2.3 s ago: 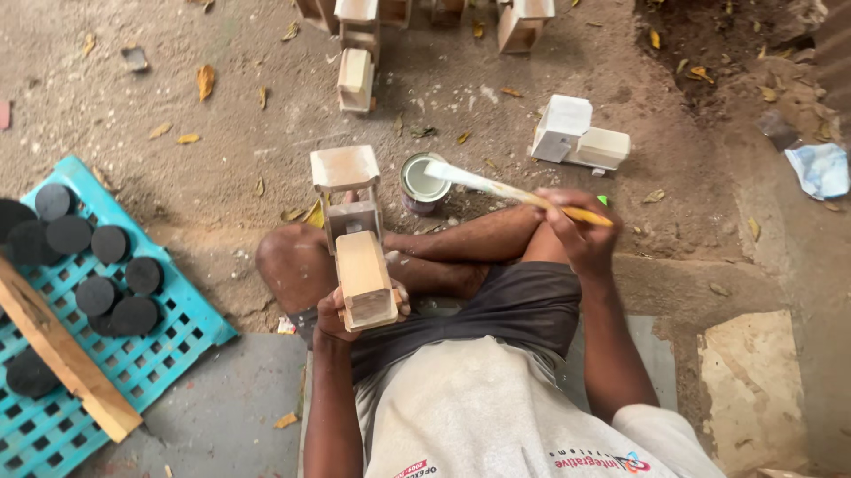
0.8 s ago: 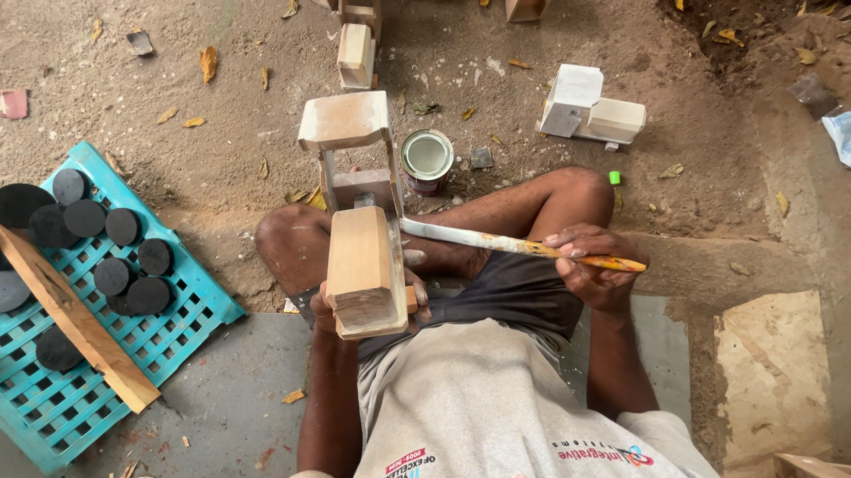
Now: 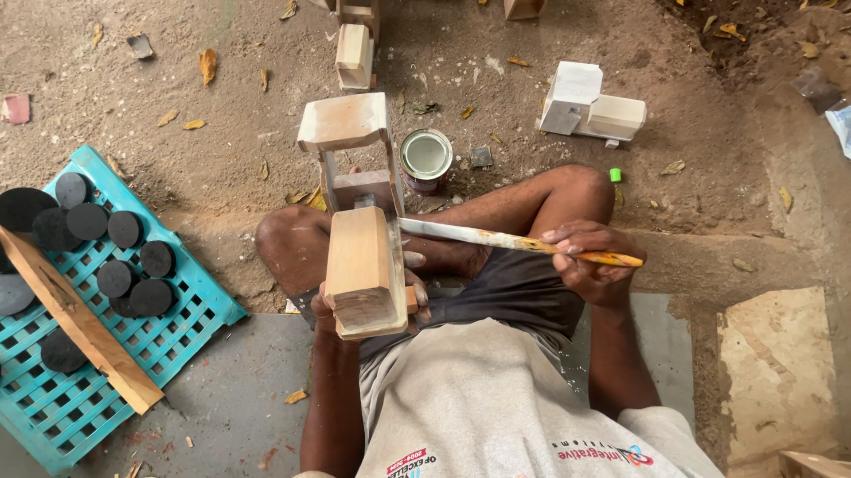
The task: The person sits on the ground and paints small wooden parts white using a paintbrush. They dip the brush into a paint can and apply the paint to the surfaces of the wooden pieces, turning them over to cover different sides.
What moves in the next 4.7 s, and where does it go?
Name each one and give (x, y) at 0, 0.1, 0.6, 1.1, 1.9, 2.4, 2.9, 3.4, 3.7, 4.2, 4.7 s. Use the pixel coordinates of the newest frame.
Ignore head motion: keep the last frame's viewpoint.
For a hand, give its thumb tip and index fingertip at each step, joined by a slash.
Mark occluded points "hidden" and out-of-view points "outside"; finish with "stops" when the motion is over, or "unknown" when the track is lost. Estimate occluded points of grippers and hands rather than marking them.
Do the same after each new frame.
unpainted wooden toy vehicle: (360, 219) (362, 223) (362, 224) (365, 228) (376, 243) (374, 248) (383, 252) (386, 256) (385, 258) (383, 263) (375, 256)
paintbrush with yellow handle: (519, 243) (528, 245) (521, 243) (536, 239) (551, 210) (550, 201) (554, 201) (545, 202) (547, 207) (553, 211) (535, 226)
left hand: (329, 291)/(354, 276) (328, 292)/(355, 279) (330, 296)/(359, 282) (333, 305)/(359, 291) (335, 326)/(430, 282) (338, 333)/(427, 288) (344, 336)/(431, 292) (347, 340)/(435, 297) (347, 342)/(434, 298) (344, 345)/(435, 300) (338, 330)/(380, 309)
right hand: (565, 254)/(572, 248) (571, 256)/(578, 250) (569, 251)/(574, 248) (580, 249)/(590, 240) (603, 218)/(614, 209) (607, 204)/(612, 195) (613, 205)/(618, 195) (605, 207)/(609, 197) (608, 216)/(612, 205) (605, 226)/(619, 219) (581, 241)/(595, 232)

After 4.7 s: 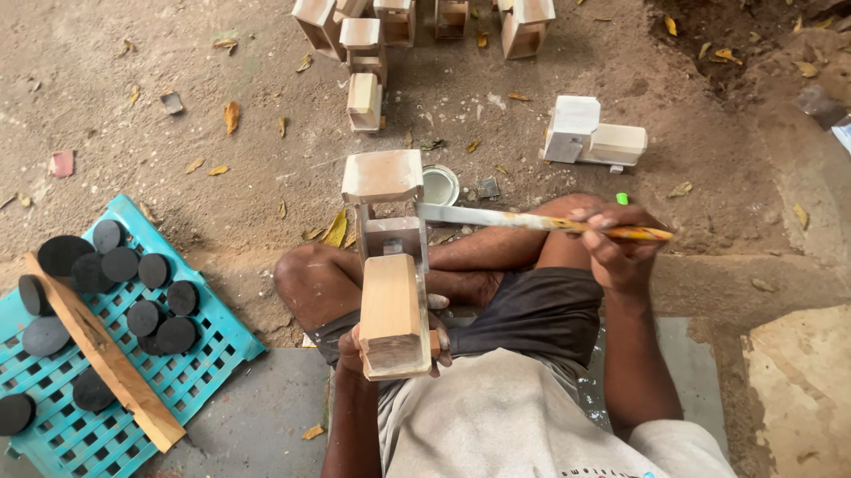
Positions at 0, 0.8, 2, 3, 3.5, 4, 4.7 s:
paintbrush with yellow handle: (543, 222) (531, 215) (525, 221) (522, 212) (525, 215) (525, 211) (536, 202)
left hand: (356, 337)/(396, 316) (336, 318)/(430, 294) (336, 304)/(419, 288) (341, 306)/(420, 291) (343, 306)/(420, 291) (348, 306)/(423, 290) (350, 308)/(423, 292)
right hand: (589, 233)/(602, 223) (571, 229)/(581, 222) (561, 235)/(571, 228) (557, 230)/(565, 223) (565, 230)/(575, 224) (563, 224)/(571, 218) (581, 215)/(591, 209)

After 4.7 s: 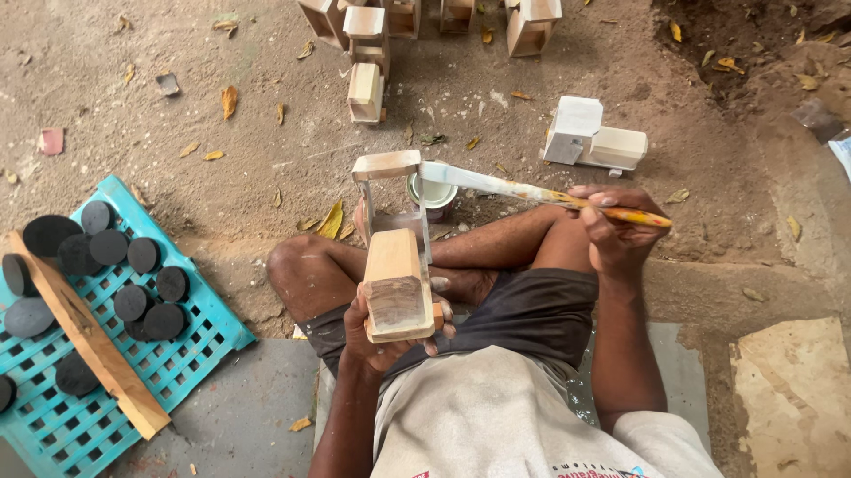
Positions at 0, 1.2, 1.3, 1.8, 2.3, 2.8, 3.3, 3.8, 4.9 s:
unpainted wooden toy vehicle: (394, 246) (394, 247) (393, 247) (395, 249) (393, 247) (395, 245) (401, 252) (401, 255) (299, 229)
paintbrush with yellow handle: (544, 195) (536, 206) (536, 209) (537, 227) (538, 219) (544, 222) (547, 212) (558, 227) (573, 244)
left hand: (355, 292)/(428, 280) (355, 293)/(435, 284) (354, 294)/(432, 284) (356, 294)/(430, 285) (355, 291)/(428, 281) (357, 289)/(426, 280) (367, 305)/(440, 290) (383, 326)/(435, 297) (398, 262)/(384, 239)
right hand: (588, 209)/(599, 204) (575, 224)/(585, 219) (576, 223)/(584, 217) (573, 245)/(583, 237) (572, 240)/(580, 233) (581, 242)/(592, 236) (592, 225)/(597, 214) (614, 236)/(619, 224) (644, 269)/(651, 261)

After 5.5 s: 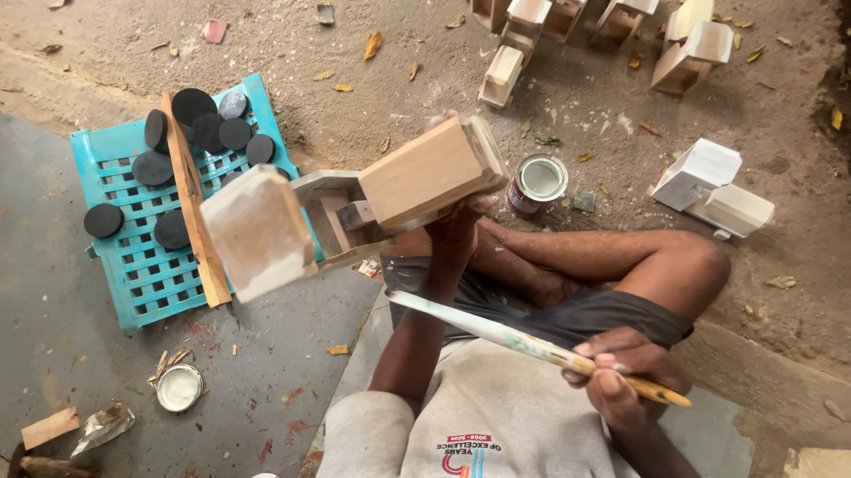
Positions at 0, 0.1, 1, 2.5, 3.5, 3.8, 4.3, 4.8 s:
unpainted wooden toy vehicle: (354, 207) (350, 209) (342, 212) (370, 187) (468, 178) (477, 160) (557, 140) (575, 206)
paintbrush with yellow handle: (539, 348) (533, 340) (503, 340) (699, 179) (637, 94) (579, 54) (647, 5) (587, 38)
left hand: (487, 199)/(470, 181) (491, 196)/(471, 175) (503, 198)/(449, 143) (493, 242)/(454, 148) (497, 226)/(551, 198) (489, 209)/(563, 175) (499, 217)/(554, 229) (484, 187)/(574, 208)
right hand: (615, 376)/(611, 361) (607, 368)/(603, 351) (561, 373)/(566, 359) (718, 287)/(678, 249) (540, 224)/(585, 159) (513, 191)/(551, 122) (580, 180)/(626, 89) (636, 245)/(638, 142)

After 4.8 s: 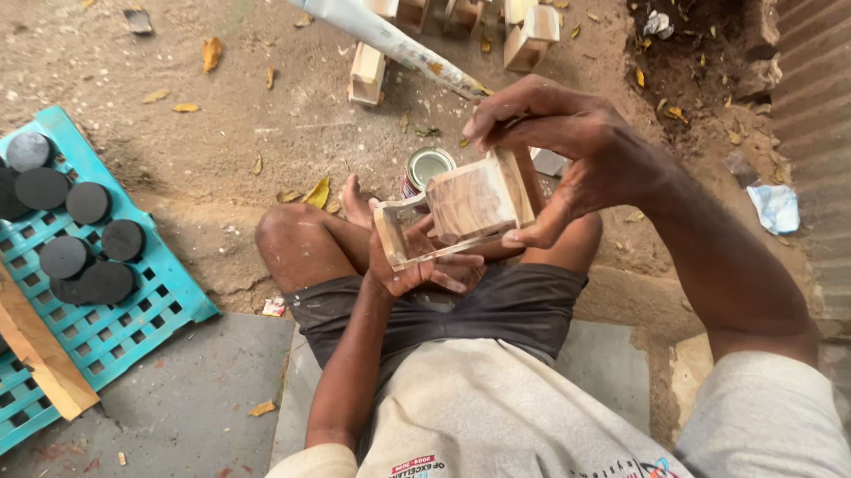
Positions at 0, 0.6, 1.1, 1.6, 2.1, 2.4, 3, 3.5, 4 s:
unpainted wooden toy vehicle: (456, 207) (457, 237) (448, 245) (429, 220) (356, 177) (347, 178) (364, 184) stops
paintbrush with yellow handle: (428, 64) (407, 116) (397, 109) (455, 88) (539, 148) (506, 181) (457, 178) (456, 179) (486, 183)
left hand: (370, 202)/(456, 204) (381, 236)/(458, 248) (378, 253)/(431, 246) (354, 252)/(402, 226) (284, 240)/(326, 201) (289, 245)/(326, 205) (296, 250)/(330, 210) stops
right hand: (512, 238)/(493, 151) (513, 254)/(473, 182) (508, 248)/(460, 177) (497, 211)/(465, 137) (569, 204)/(558, 171) (522, 189)/(514, 184) (455, 170)/(461, 172) (452, 175)/(453, 176) (498, 175)/(497, 177)

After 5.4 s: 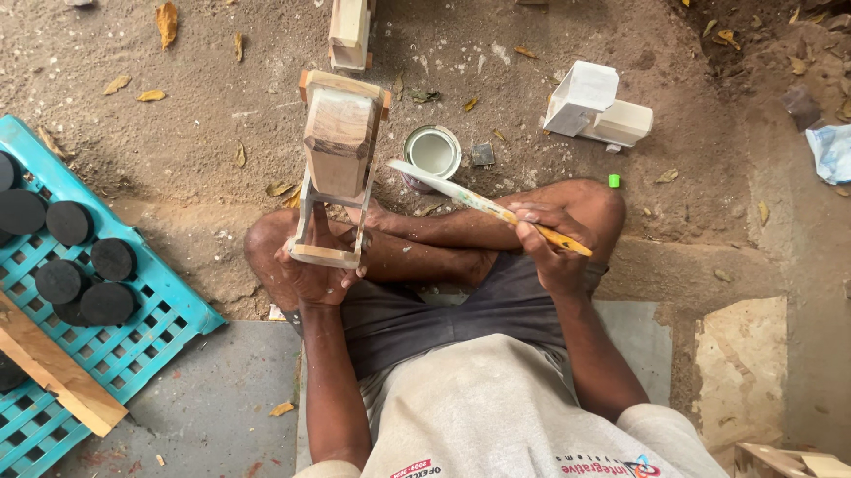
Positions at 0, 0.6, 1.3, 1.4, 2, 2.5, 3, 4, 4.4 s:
paintbrush with yellow handle: (489, 207) (469, 205) (464, 208) (463, 213) (462, 234) (463, 245) (462, 269) (453, 269) (452, 264)
right hand: (526, 226)/(525, 217) (494, 225)/(496, 217) (486, 227)/(488, 219) (486, 231)/(487, 223) (487, 251)/(488, 244) (487, 259)/(485, 251) (490, 280)/(491, 275) (483, 292)/(480, 287) (480, 291)/(477, 286)

